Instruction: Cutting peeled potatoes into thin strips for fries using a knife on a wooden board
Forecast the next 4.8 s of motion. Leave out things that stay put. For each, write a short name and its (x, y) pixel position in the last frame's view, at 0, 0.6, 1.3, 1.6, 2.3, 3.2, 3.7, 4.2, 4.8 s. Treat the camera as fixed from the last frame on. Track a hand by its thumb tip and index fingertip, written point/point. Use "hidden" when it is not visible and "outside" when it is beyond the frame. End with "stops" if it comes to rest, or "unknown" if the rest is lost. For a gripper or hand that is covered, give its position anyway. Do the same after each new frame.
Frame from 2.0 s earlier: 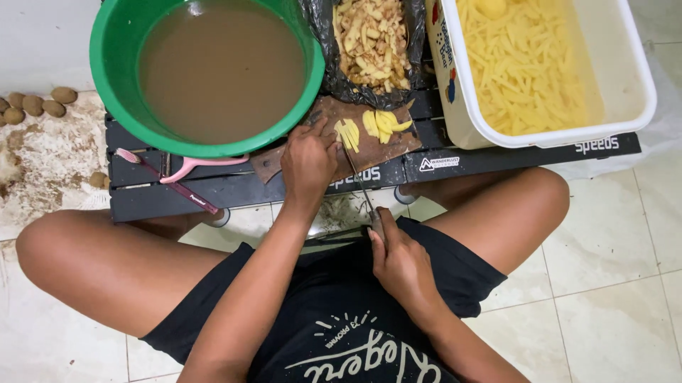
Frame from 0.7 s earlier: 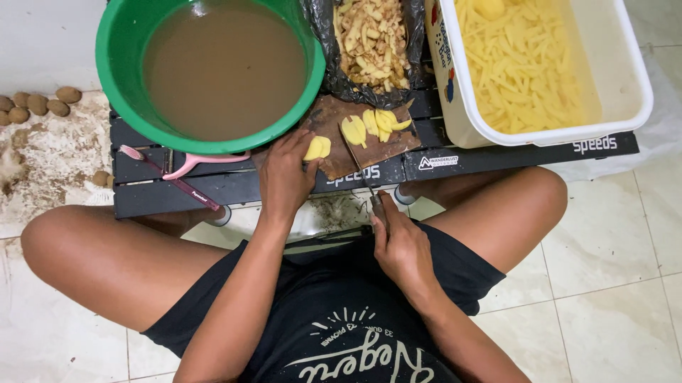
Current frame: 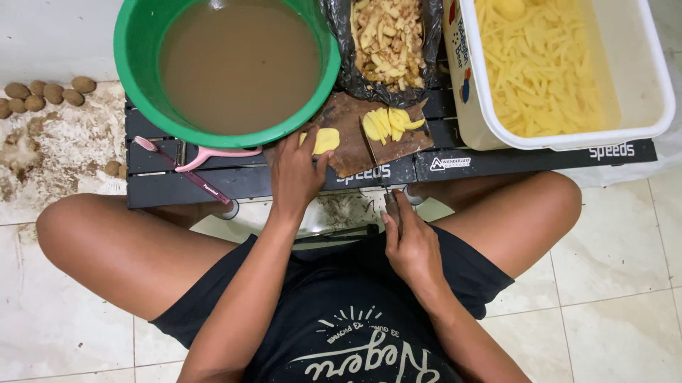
kitchen knife with wooden handle: (384, 184) (384, 183) (383, 184) (376, 183) (371, 180) (372, 179) (375, 188) (390, 209) (393, 206)
oval peeled potato slice: (325, 139) (344, 128) (349, 141) (347, 132) stops
left hand: (333, 155)/(319, 128) (347, 131)/(339, 116) (347, 159)/(338, 132) (348, 152)/(348, 133) (351, 153)/(348, 131) (346, 154)/(346, 136) (348, 152)/(347, 131) (347, 148)/(346, 128) (348, 146)/(347, 124)
right hand: (384, 216)/(393, 192) (386, 218)/(395, 193) (383, 218)/(394, 195) (376, 211)/(386, 189) (373, 210)/(382, 185) (374, 212)/(388, 185) (378, 219)/(389, 194) (398, 245)/(408, 218) (401, 241)/(406, 215)

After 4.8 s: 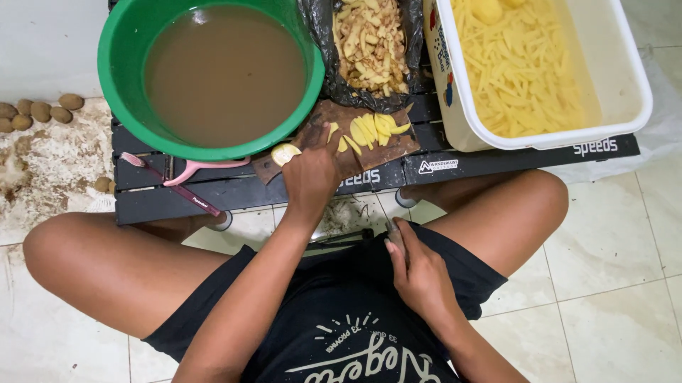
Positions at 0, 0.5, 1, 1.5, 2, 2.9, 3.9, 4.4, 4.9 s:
kitchen knife with wooden handle: (384, 212) (374, 190) (364, 186) (363, 187) (362, 186) (363, 190) (380, 210) (385, 200) (387, 205)
right hand: (392, 246)/(397, 220) (380, 223)/(385, 199) (365, 218)/(374, 193) (367, 220)/(374, 193) (365, 221)/(372, 194) (365, 219)/(373, 195) (389, 245)/(397, 219) (399, 229)/(395, 214) (410, 225)/(396, 212)

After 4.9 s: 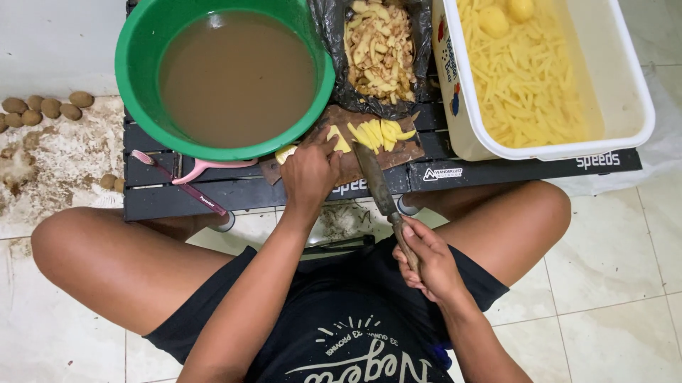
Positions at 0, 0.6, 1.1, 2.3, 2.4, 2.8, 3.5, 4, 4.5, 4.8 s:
kitchen knife with wooden handle: (388, 207) (365, 187) (362, 185) (376, 209) (379, 210) (387, 205) (405, 195) (363, 187) (356, 187) (352, 187)
right hand: (410, 228)/(396, 214) (367, 216)/(373, 192) (367, 216)/(372, 190) (385, 243)/(392, 217) (389, 245)/(396, 219) (407, 228)/(394, 213) (425, 213)/(408, 204) (368, 217)/(375, 196) (361, 216)/(367, 191) (357, 216)/(363, 191)

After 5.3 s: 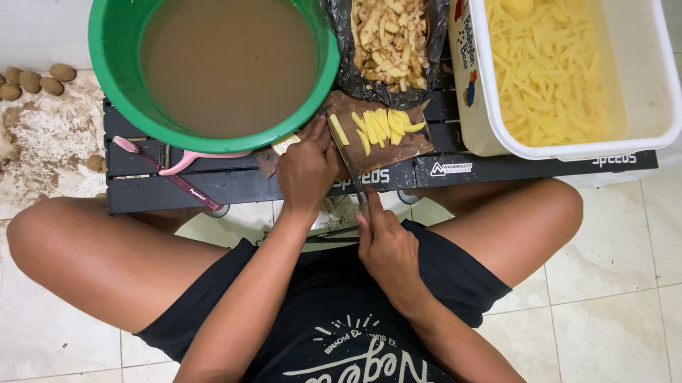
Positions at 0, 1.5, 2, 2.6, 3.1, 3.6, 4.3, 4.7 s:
kitchen knife with wooden handle: (356, 183) (369, 205) (399, 215) (362, 199) (375, 190) (377, 191) (399, 191) (401, 192)
oval peeled potato slice: (339, 130) (339, 135) (345, 134) (345, 134) (361, 130) hidden hidden hidden
round peeled potato slice: (285, 145) (285, 145) (285, 145) (298, 152) (296, 147) (331, 144) (323, 139) (322, 137)
left hand: (332, 147)/(333, 130) (338, 148)/(336, 131) (333, 148)/(335, 132) (300, 172)/(295, 147) (302, 169)/(299, 147) (336, 165)/(332, 140) (373, 169)/(361, 137) (381, 161)/(376, 128)
right hand: (359, 216)/(367, 190) (370, 242)/(377, 214) (408, 259)/(415, 229) (365, 229)/(373, 204) (375, 227)/(386, 204) (377, 225)/(388, 203) (410, 221)/(408, 199) (421, 214)/(406, 198)

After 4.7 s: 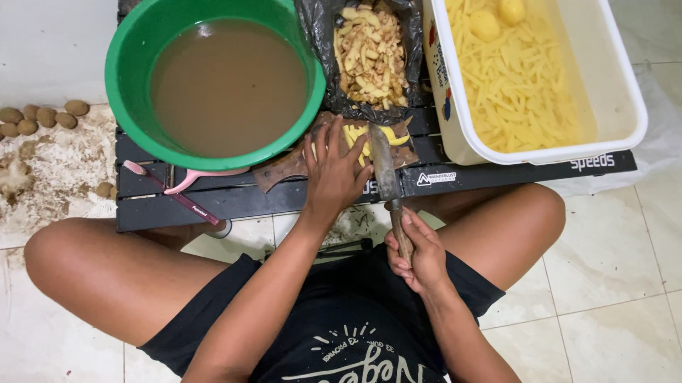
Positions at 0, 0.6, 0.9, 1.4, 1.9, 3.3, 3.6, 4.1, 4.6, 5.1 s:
kitchen knife with wooden handle: (390, 196) (371, 201) (363, 203) (356, 196) (350, 191) (347, 187) (350, 192) (355, 199) (349, 198) (349, 196)
round peeled potato slice: (317, 150) (324, 148) (327, 148) (332, 148) stops
left hand: (371, 169)/(364, 138) (332, 168)/(310, 140) (330, 165)/(321, 140) (334, 163)/(328, 140) (331, 161)/(326, 138) (326, 161)/(329, 135) (324, 159)/(328, 133) (329, 166)/(327, 138) (329, 163)/(326, 139) (328, 159)/(325, 135)
right hand: (410, 215)/(396, 202) (383, 228)/(382, 212) (370, 234)/(375, 213) (355, 223)/(365, 200) (351, 222)/(359, 195) (349, 218)/(360, 194) (350, 224)/(363, 201) (355, 230)/(364, 203) (352, 230)/(359, 202) (349, 229)/(359, 202)

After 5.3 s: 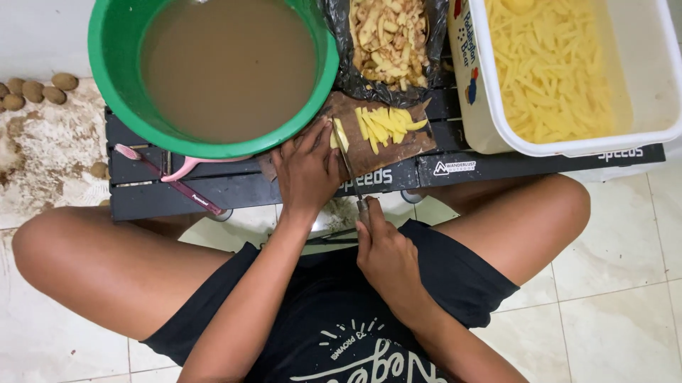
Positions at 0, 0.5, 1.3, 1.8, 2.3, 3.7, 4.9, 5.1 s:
kitchen knife with wooden handle: (356, 189) (356, 192) (379, 204) (366, 193) (355, 191) (373, 216) (349, 189) (351, 190)
right hand: (359, 224)/(369, 197) (358, 230)/(370, 204) (404, 226)/(391, 212) (369, 225)/(377, 199) (358, 225)/(365, 196) (384, 257)/(388, 230) (350, 221)/(362, 195) (352, 224)/(363, 196)

